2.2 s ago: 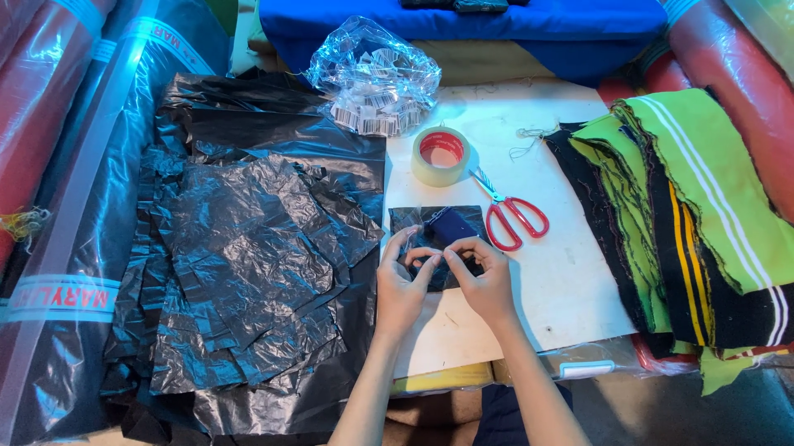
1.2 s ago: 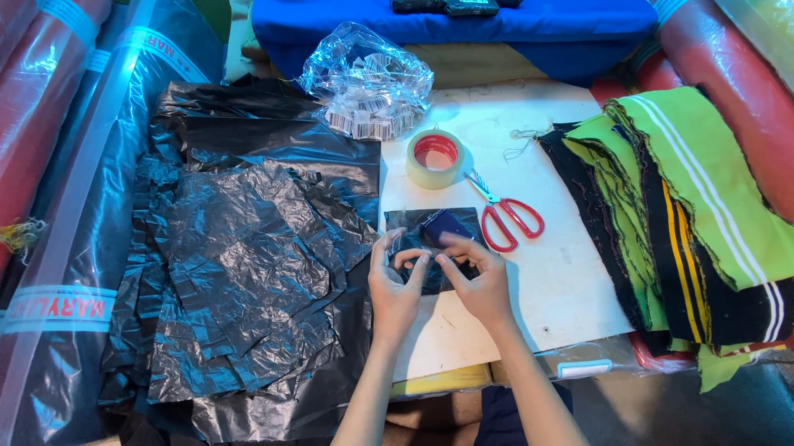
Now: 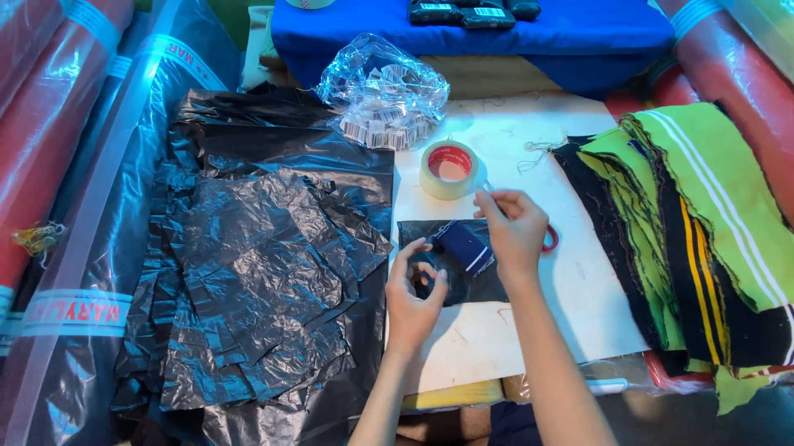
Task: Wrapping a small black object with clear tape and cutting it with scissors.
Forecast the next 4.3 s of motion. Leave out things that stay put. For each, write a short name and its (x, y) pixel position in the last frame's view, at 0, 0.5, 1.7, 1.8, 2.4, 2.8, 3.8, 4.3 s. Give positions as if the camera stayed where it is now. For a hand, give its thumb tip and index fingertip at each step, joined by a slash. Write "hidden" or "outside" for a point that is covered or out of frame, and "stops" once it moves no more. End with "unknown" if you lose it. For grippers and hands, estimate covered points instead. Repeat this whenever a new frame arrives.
folded navy cloth with white stripes: (465, 248) (465, 248) (462, 247) (462, 250) (461, 250) (460, 251) (449, 247) (445, 243)
red-handled scissors: (547, 237) (547, 237) (547, 237) (547, 237) (522, 213) stops
small piece of clear tape: (475, 190) (458, 181) hidden hidden hidden hidden hidden hidden
left hand: (441, 273)/(424, 238) (438, 272)/(430, 244) (426, 279)/(413, 239) (426, 278)/(412, 237) (464, 280)/(465, 261) (463, 279)/(466, 261) (463, 270)/(457, 257) (446, 264)/(446, 247)
right hand: (480, 194)/(487, 200) (462, 182)/(475, 191) (456, 267)/(457, 272) (459, 264)/(460, 270) (489, 250)/(507, 229) (483, 253)/(505, 230) (486, 256)/(499, 229) (465, 256)/(467, 226)

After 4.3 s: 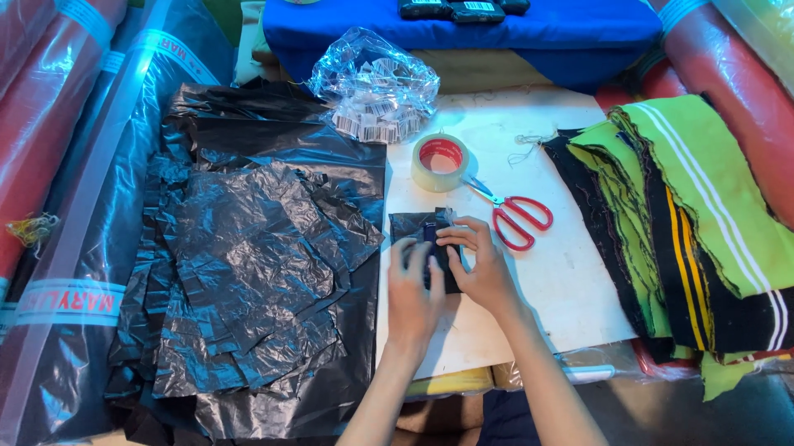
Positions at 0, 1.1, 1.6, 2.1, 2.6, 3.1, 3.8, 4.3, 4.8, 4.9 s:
left hand: (433, 258)/(434, 240) (431, 263)/(402, 231) (438, 264)/(429, 259) (434, 264)/(428, 253) (438, 267)/(434, 257) (454, 267)/(446, 257) (427, 261)/(399, 249) (425, 254)/(415, 240) (448, 266)/(447, 261) (448, 267)/(447, 261)

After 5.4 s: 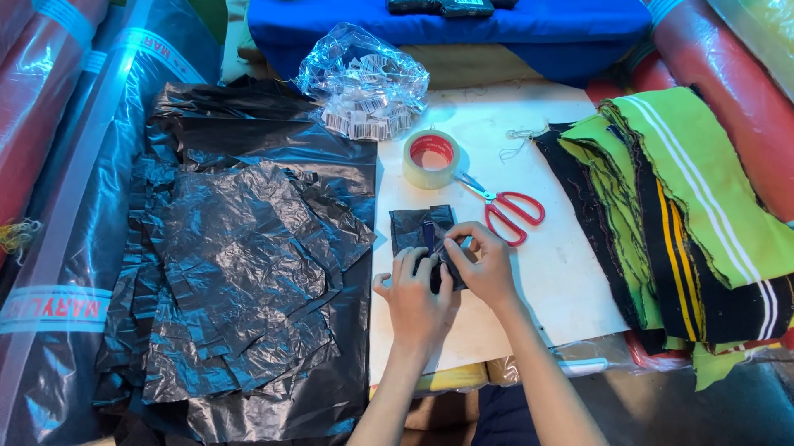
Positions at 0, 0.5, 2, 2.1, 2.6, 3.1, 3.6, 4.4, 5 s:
folded navy cloth with white stripes: (429, 235) (429, 237) (443, 243) (442, 242) (441, 250) (444, 240) (437, 243) (436, 253) (437, 254)
small black plastic wrapping sheet: (427, 245) (428, 246) (434, 245) (435, 244) (431, 259) (437, 257) (440, 260) (441, 270) (441, 269)
left hand: (444, 266)/(439, 261) (448, 265)/(436, 260) (450, 262)/(444, 246) (448, 258)/(440, 241) (440, 272)/(415, 227) (437, 267)/(435, 245) (435, 269)/(439, 246) (432, 261)/(432, 228) (433, 259)/(426, 249)
right hand: (445, 238)/(443, 239) (446, 236)/(437, 228) (477, 230)/(494, 211) (476, 234)/(496, 215) (434, 254)/(452, 228) (446, 242)/(455, 211) (451, 221)/(455, 201) (450, 250)/(461, 240) (453, 252)/(464, 237)

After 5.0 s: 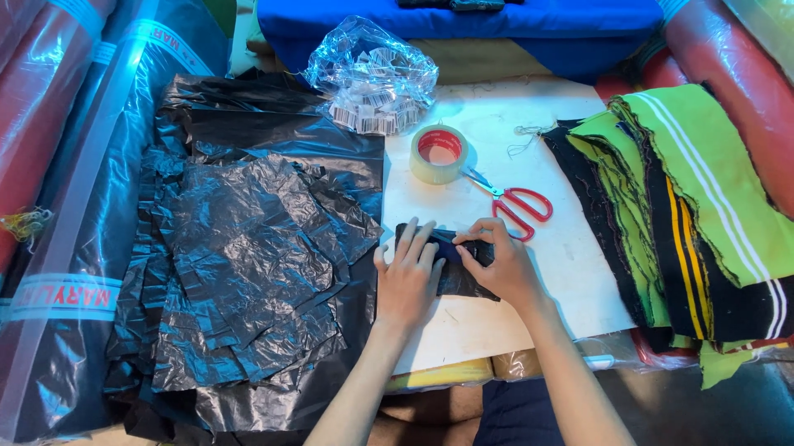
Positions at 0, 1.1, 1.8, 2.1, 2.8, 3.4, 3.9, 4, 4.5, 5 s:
left hand: (443, 255)/(436, 245) (423, 259)/(422, 239) (424, 291)/(428, 257) (439, 298)/(443, 293) (455, 256)/(444, 236) (436, 241)/(432, 239) (432, 242)/(433, 228) (432, 243)/(435, 229) (433, 246)/(435, 235) (433, 246)/(436, 238)

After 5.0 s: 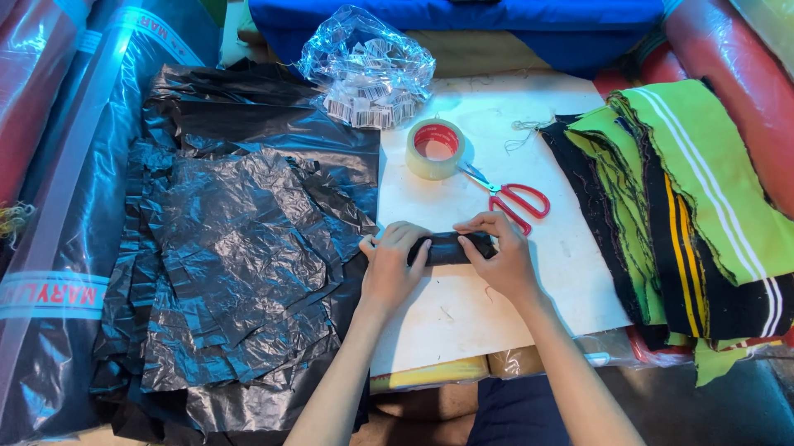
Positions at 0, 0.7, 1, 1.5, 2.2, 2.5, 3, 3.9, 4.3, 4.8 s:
left hand: (427, 242)/(430, 234) (429, 242)/(431, 238) (441, 252)/(435, 240) (446, 258)/(433, 239) (440, 252)/(435, 245) (436, 251)/(437, 244) (421, 251)/(420, 245) (413, 247)/(408, 235) (413, 251)/(421, 243) (417, 251)/(423, 242)
right hand: (464, 237)/(473, 225) (457, 245)/(468, 231) (458, 246)/(464, 236) (454, 239)/(461, 232) (459, 243)/(467, 236) (458, 242)/(462, 234) (445, 247)/(454, 237) (442, 245)/(454, 234) (443, 241)/(459, 227) (446, 242)/(462, 225)

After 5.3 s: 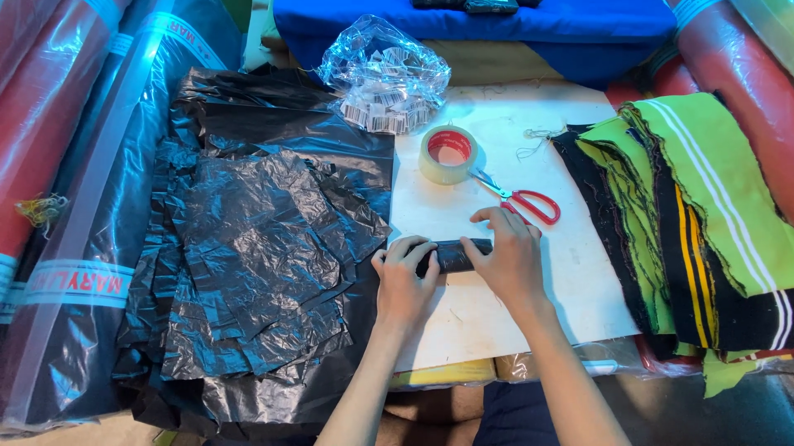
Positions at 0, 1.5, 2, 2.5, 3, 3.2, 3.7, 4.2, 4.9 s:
small piece of clear tape: hidden (452, 232) (441, 244) (441, 244) (439, 244) (439, 245) (438, 244) (440, 247) (446, 246)
right hand: (464, 237)/(473, 219) (451, 232)/(455, 243) (451, 240)/(454, 246) (450, 240)/(453, 247) (450, 243)/(455, 249) (449, 242)/(451, 248) (450, 242)/(458, 249) (444, 247)/(472, 245) (458, 246)/(474, 246)

